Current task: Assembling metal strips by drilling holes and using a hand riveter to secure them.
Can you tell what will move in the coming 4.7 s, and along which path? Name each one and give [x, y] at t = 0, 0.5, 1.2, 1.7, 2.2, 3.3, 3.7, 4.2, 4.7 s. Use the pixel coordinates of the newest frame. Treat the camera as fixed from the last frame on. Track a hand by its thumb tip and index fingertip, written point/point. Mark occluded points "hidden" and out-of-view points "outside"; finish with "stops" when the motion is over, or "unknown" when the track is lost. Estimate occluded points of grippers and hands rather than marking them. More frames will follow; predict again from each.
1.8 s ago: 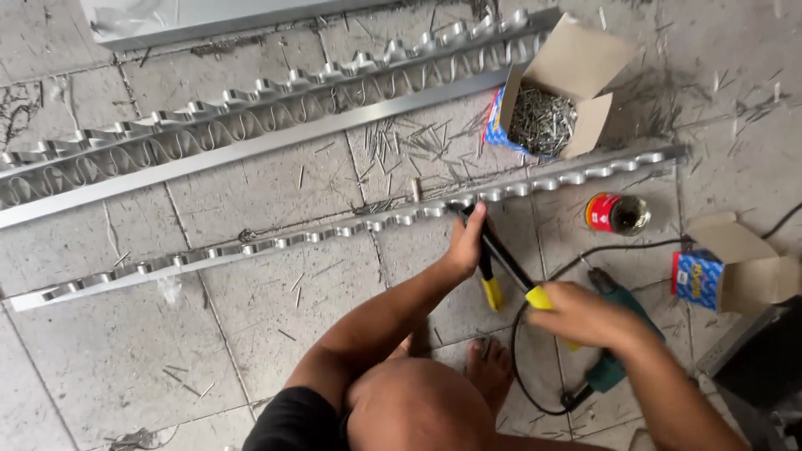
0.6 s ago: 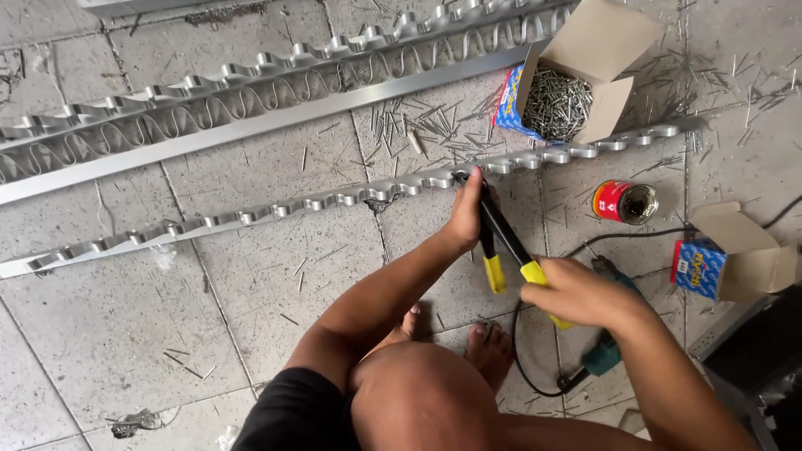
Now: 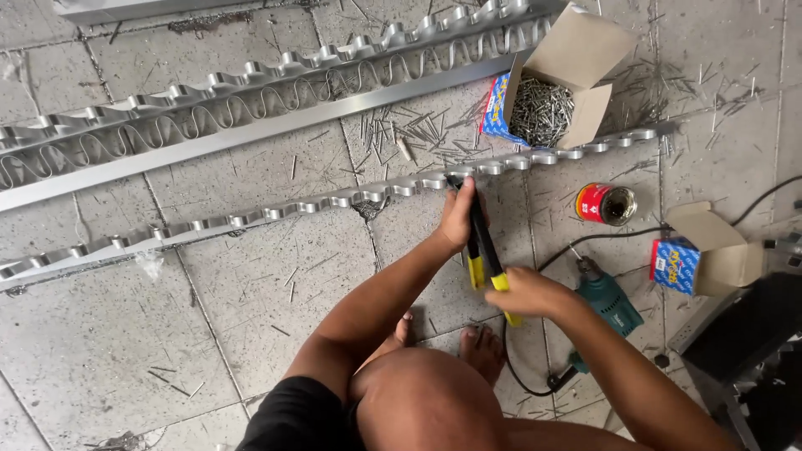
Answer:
black hand riveter with yellow grips: [481, 238] [484, 233] [484, 234] [487, 237] [504, 217] [507, 223] [500, 237] [499, 235] [502, 223]
aluminium strip with wavy band: [351, 198] [342, 204] [336, 201] [338, 208] [337, 205] [336, 213] [339, 213] [342, 213] [344, 204]
left hand: [468, 178]/[469, 201] [481, 170]/[480, 199] [471, 167]/[474, 194] [470, 164]/[480, 194] [467, 149]/[490, 183] [485, 164]/[493, 193] [485, 165]/[496, 197] [496, 173]/[504, 203] [451, 208]/[448, 174]
right hand: [490, 301]/[509, 300] [469, 270]/[486, 280] [466, 270]/[480, 280] [483, 282]/[499, 291] [533, 240]/[549, 261] [548, 275]/[571, 276] [493, 293]/[500, 296] [485, 270]/[495, 288] [495, 261]/[504, 277]

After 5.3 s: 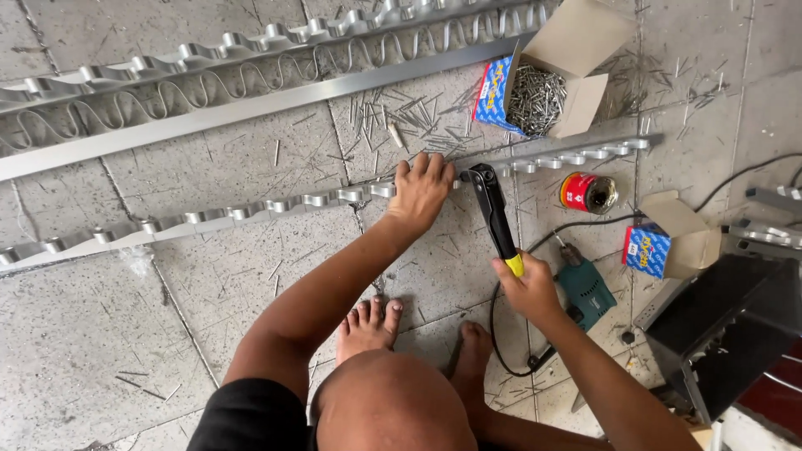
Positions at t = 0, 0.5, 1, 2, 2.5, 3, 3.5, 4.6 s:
black hand riveter with yellow grips: [497, 219] [489, 219] [499, 242] [499, 248] [477, 263] [381, 270] [319, 240] [521, 204]
aluminium strip with wavy band: [338, 197] [348, 196] [348, 196] [348, 196] [348, 196] [359, 198] [373, 186] [341, 198]
left hand: [438, 176]/[444, 173] [470, 222]/[460, 209] [494, 192]/[498, 220] [499, 211]/[494, 244] [509, 260]/[480, 271] [415, 271]/[392, 285] [381, 231]/[392, 181] [584, 235]/[534, 196]
right hand: [495, 261]/[507, 282] [480, 253]/[489, 272] [518, 303]/[537, 319] [526, 330]/[525, 343] [514, 327]/[506, 322] [467, 189]/[468, 185] [466, 178]/[466, 171] [433, 285]/[433, 267]

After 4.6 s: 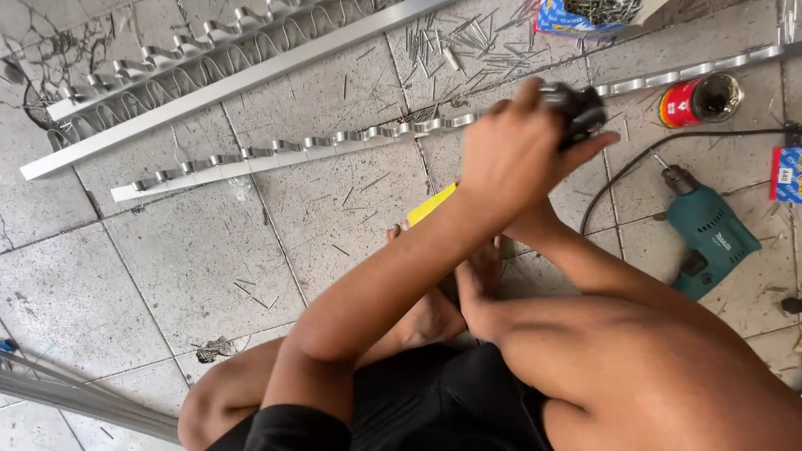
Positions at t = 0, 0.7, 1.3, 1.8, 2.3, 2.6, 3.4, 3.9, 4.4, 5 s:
black hand riveter with yellow grips: [551, 125] [542, 164] [578, 176] [566, 167] [593, 162] [586, 157] [575, 158] [569, 161] [562, 162] [569, 169]
aluminium strip with wavy band: [445, 124] [445, 124] [445, 124] [445, 124] [445, 124] [445, 124] [396, 141] [402, 135] [399, 137] [393, 146]
left hand: [609, 140]/[555, 108] [544, 183]/[526, 164] [581, 160]/[573, 165] [571, 151]/[566, 159] [521, 148]/[544, 144] [507, 136]/[486, 115] [504, 118]/[499, 110] [491, 119]/[498, 119] [494, 119]/[500, 119] [493, 114]/[501, 105]
right hand: [471, 224]/[473, 207] [493, 235]/[495, 230] [624, 218]/[631, 242] [609, 207]/[614, 230] [635, 199]/[628, 225] [621, 194]/[607, 194] [604, 191]/[591, 192] [597, 190]/[586, 194] [590, 191]/[581, 198] [594, 192]/[606, 209]

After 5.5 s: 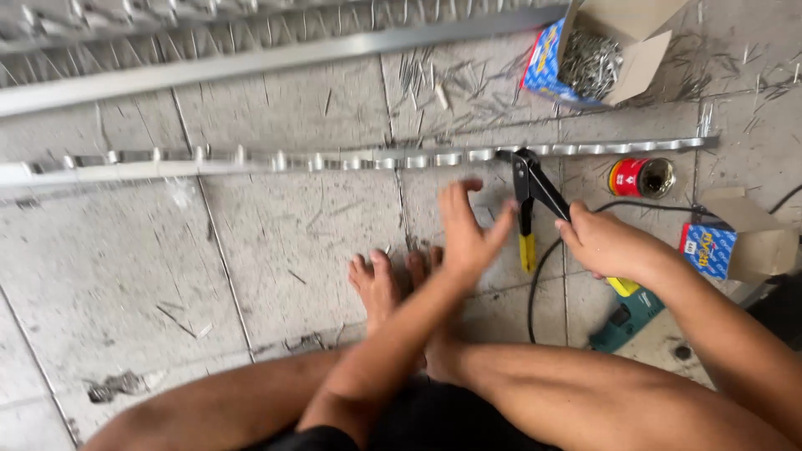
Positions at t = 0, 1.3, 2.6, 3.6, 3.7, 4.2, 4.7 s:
black hand riveter with yellow grips: [536, 198] [534, 205] [604, 256] [527, 279] stops
aluminium strip with wavy band: [357, 160] [357, 160] [357, 160] [352, 183] [343, 176] [340, 184] [348, 204]
teal electric drill: [630, 309] [630, 309] [630, 309] [633, 274] [638, 304] [762, 416] [540, 226]
left hand: [511, 204]/[481, 184] [509, 155]/[538, 185] [626, 292]/[582, 252] [424, 180]/[417, 165] [428, 174]/[418, 160] [422, 176]/[412, 163] [418, 202]/[411, 184]
right hand: [563, 225]/[578, 238] [526, 256]/[542, 259] [603, 284]/[600, 288] [432, 261]/[428, 248] [427, 264]/[424, 256] [412, 246]/[411, 249] [453, 273]/[452, 265]

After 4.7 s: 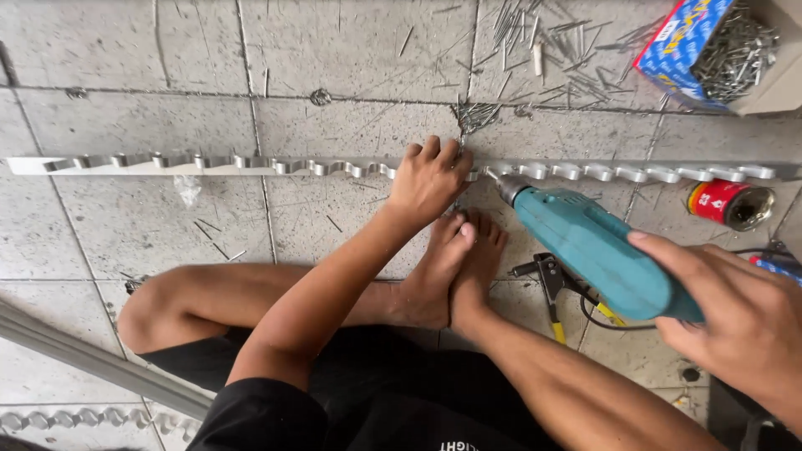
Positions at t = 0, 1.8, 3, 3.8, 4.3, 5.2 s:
black hand riveter with yellow grips: [560, 283] [560, 283] [560, 283] [560, 283] [560, 283] [565, 248]
aluminium strip with wavy band: [386, 170] [386, 172] [373, 165] [397, 117] [467, 101] [467, 101]
teal electric drill: [595, 253] hidden [531, 272] [719, 298] [670, 274] outside
left hand: [463, 181]/[460, 160] [473, 175]/[467, 164] [465, 169]/[470, 156] [484, 123]/[504, 91] [538, 283]/[548, 251] [531, 311]/[537, 281]

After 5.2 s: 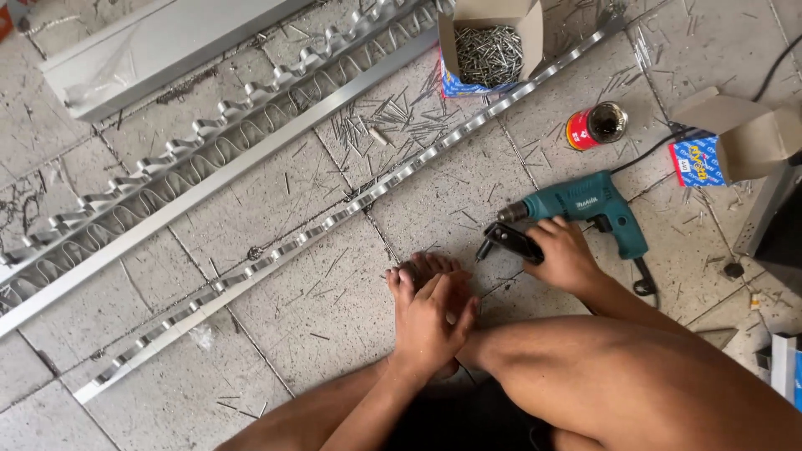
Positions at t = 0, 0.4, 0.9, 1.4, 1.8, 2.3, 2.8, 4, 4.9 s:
black hand riveter with yellow grips: [520, 244] [533, 207] [456, 183] [481, 216] [465, 243] [443, 246] [435, 234] [416, 203] [431, 191]
aluminium strip with wavy band: [376, 192] [376, 192] [376, 192] [376, 192] [376, 192] [376, 192] [376, 192] [327, 208] [298, 195]
small silver rivet: hidden hidden hidden hidden [459, 115] [421, 220] [426, 201] hidden hidden
left hand: [473, 303]/[463, 278] [495, 296]/[477, 261] [470, 189]/[453, 176] [490, 220]/[466, 215] [474, 269]/[444, 258] [452, 257]/[430, 239] [453, 237]/[433, 226] [395, 212]/[370, 189] [360, 159]/[401, 161]
right hand: [529, 263]/[532, 239] [534, 222]/[536, 200] [491, 193]/[483, 166] [476, 58]/[471, 53] [464, 101]/[461, 102] [420, 210]/[397, 210] [443, 200]/[424, 187] [446, 213]/[467, 235] [455, 202]/[463, 200]

